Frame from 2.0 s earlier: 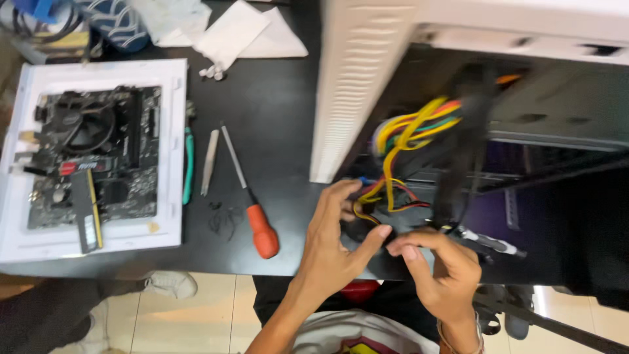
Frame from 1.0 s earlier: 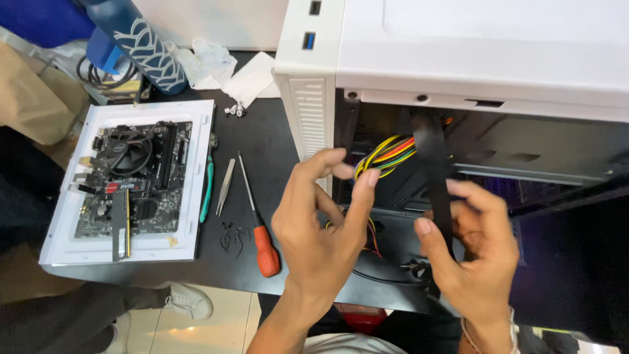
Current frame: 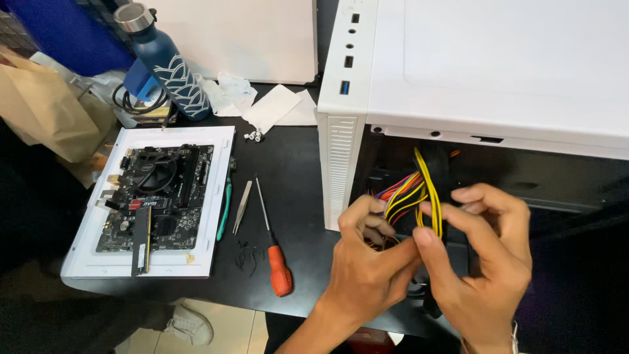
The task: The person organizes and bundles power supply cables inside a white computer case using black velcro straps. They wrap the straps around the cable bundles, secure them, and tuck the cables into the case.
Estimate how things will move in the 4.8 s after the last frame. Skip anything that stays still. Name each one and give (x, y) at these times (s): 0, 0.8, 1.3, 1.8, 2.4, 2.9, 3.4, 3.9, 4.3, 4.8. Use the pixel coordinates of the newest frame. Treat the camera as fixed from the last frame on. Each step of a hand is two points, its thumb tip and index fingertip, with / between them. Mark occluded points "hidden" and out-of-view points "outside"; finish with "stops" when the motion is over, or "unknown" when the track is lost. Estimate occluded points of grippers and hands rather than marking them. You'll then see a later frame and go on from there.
multicolored power cable bundle: (405, 195) (398, 201) (397, 197) (403, 190) (384, 189) stops
flat black ribbon cables: (441, 182) (441, 182) (441, 182) (441, 182) (436, 200) (440, 210) (456, 217) (464, 225) (453, 233) (423, 230)
black USB cable with blue plug: hidden hidden hidden hidden hidden hidden hidden hidden (447, 227) (322, 271)
left hand: (415, 243)/(420, 250) (399, 250)/(394, 244) (399, 270)/(413, 241) (390, 213)/(396, 171) (418, 226)/(413, 209) (416, 241)/(431, 217) (436, 244)/(454, 232) (447, 262)/(450, 218) (491, 317)/(475, 320) (481, 309)/(494, 295)
right hand: (425, 222)/(434, 202) (428, 265)/(407, 248) (410, 214)/(409, 219) (418, 260)/(406, 267) (413, 251)/(450, 213) (424, 246)/(423, 253) (448, 259)/(445, 282) (456, 254)/(446, 258) (455, 268)/(456, 230) (479, 318)/(470, 300)

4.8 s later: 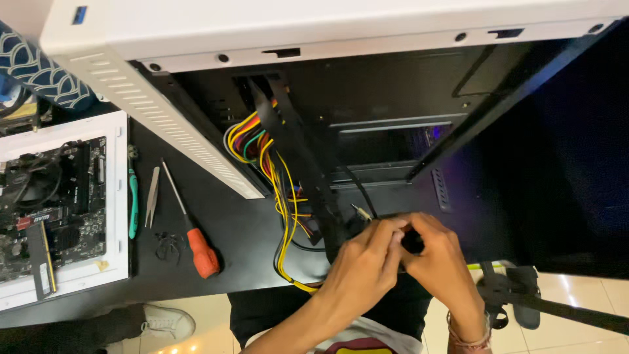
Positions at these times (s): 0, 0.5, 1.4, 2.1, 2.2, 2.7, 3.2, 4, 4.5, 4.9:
flat black ribbon cables: (310, 177) (296, 166) (296, 166) (296, 166) (296, 166) (296, 166) (296, 166) (296, 166) (296, 166) (304, 158)
black and silver precision screwdriver: (364, 214) (419, 226) (262, 303) (124, 307) (120, 301) (112, 289) (130, 261) (152, 275) stops
left hand: (395, 241)/(406, 224) (372, 230)/(368, 208) (226, 305)/(202, 266) (121, 295)/(133, 279) (119, 295)/(124, 279) (128, 284)/(123, 270) (142, 268)/(135, 257) (158, 253)/(168, 250) (274, 215)/(264, 169) (269, 201)/(283, 174)
right hand: (407, 248)/(396, 233) (434, 233)/(419, 219) (295, 310)/(286, 275) (160, 295)/(151, 287) (159, 291)/(142, 284) (155, 266)/(145, 243) (167, 256)/(156, 234) (195, 282)/(205, 270) (302, 204)/(323, 181) (311, 185)/(312, 172)

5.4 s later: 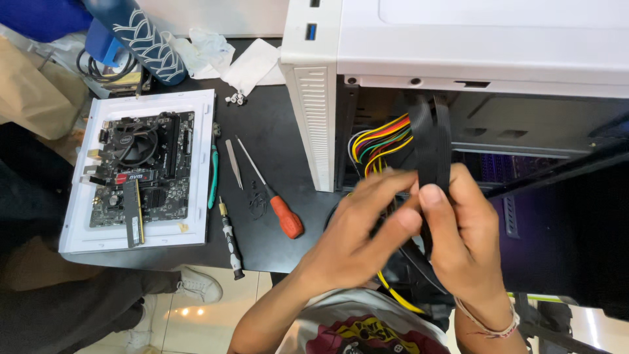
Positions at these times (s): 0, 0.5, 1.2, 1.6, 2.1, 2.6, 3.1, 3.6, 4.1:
flat black ribbon cables: (432, 167) (429, 130) (425, 250) (432, 202) (424, 234) (386, 195) (408, 190) (405, 172) (403, 165)
left hand: (410, 214)/(425, 182) (435, 251)/(392, 262) (430, 267)/(447, 276) (433, 243)/(449, 266) (423, 260)/(462, 306) (396, 156)/(413, 199) (412, 123)/(466, 141) (402, 173)/(451, 160) (398, 204)/(393, 232)
right hand: (430, 189)/(417, 198) (417, 143)/(417, 193) (403, 121)/(404, 180) (440, 174)/(403, 217) (402, 130)/(427, 214) (426, 166)/(408, 205) (386, 285)/(472, 219) (413, 213)/(412, 201) (423, 176)/(428, 170)

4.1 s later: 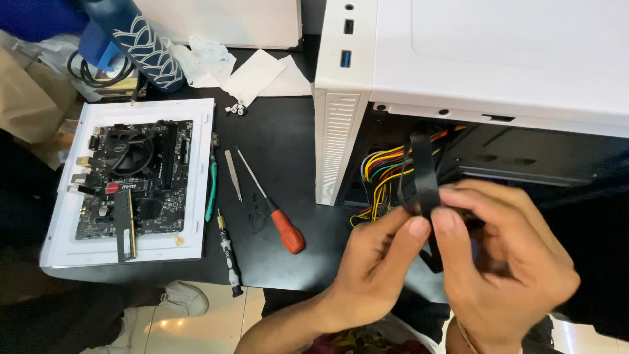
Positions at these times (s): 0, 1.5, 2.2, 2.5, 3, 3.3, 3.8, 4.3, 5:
flat black ribbon cables: (426, 187) (467, 167) (431, 147) (436, 138) (436, 138) (382, 120) (406, 133) (446, 139) hidden
black USB cable with blue plug: hidden (414, 160) (400, 198) (417, 178) (409, 189) (417, 184) (459, 149) (455, 161) (442, 142)
left hand: (419, 225)/(411, 253) (405, 180)/(430, 170) (393, 237)/(399, 192) (408, 197)/(402, 186) (381, 208)/(337, 186) (382, 156)/(369, 149) (391, 150)/(382, 136) (424, 149)/(430, 134) (377, 183)/(375, 168)
right hand: (445, 198)/(449, 192) (457, 225)/(532, 166) (442, 139)/(474, 149) (449, 236)/(513, 176) (436, 213)/(434, 220) (449, 203)/(446, 205) (472, 149)/(467, 148) (423, 195)/(473, 174) (419, 148)/(443, 158)

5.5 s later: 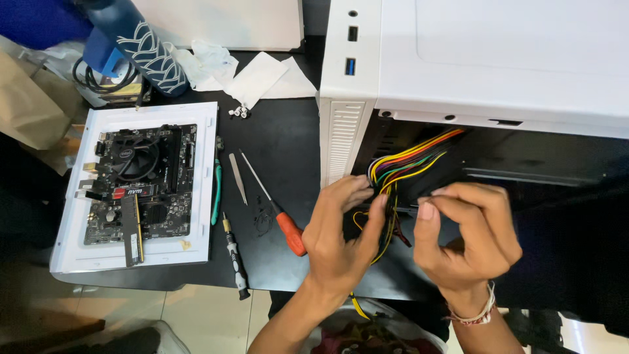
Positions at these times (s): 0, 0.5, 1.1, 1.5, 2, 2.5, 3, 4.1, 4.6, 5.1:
multicolored power cable bundle: (393, 169) (394, 173) (407, 168) (407, 172) (410, 168) (407, 175) (416, 188) (444, 205) stops
left hand: (380, 199)/(363, 182) (369, 194)/(369, 183) (358, 217)/(361, 200) (388, 211)/(381, 199) (381, 202)/(359, 183) (383, 195)/(383, 197) (410, 217)/(407, 215) (376, 193)/(376, 188) (381, 209)/(365, 219) (384, 203)/(377, 234)
right hand: (432, 201)/(427, 200) (381, 212)/(403, 184) (401, 199)/(395, 203) (407, 208)/(404, 208) (415, 217)/(410, 225) (409, 214)/(402, 221) (434, 234)/(405, 193) (449, 246)/(433, 236) (414, 230)/(422, 232) (424, 219)/(433, 226)

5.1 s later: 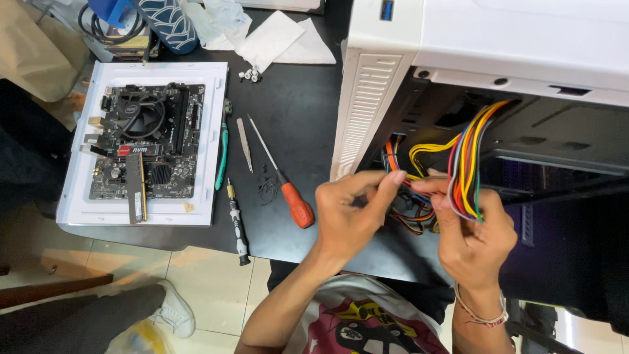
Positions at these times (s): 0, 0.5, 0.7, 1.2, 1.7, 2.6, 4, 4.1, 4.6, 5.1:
multicolored power cable bundle: (464, 177) (460, 173) (453, 176) (448, 184) (437, 186) (453, 191) (457, 198) (449, 198) (411, 175) (412, 179)
left hand: (398, 175)/(387, 207) (410, 193)/(389, 188) (398, 201)/(393, 188) (371, 181)/(363, 190) (390, 167)/(364, 197) (379, 160)/(349, 195) (357, 199)/(378, 183) (364, 197)/(382, 186) (413, 210)/(405, 179) (416, 221)/(384, 227)
right hand: (440, 196)/(448, 204) (422, 188)/(416, 171) (396, 183)/(400, 178) (390, 199)/(395, 183) (415, 188)/(405, 190) (412, 203)/(420, 199) (420, 235)/(425, 214) (412, 244)/(413, 219) (450, 221)/(454, 189) (448, 234)/(403, 188)

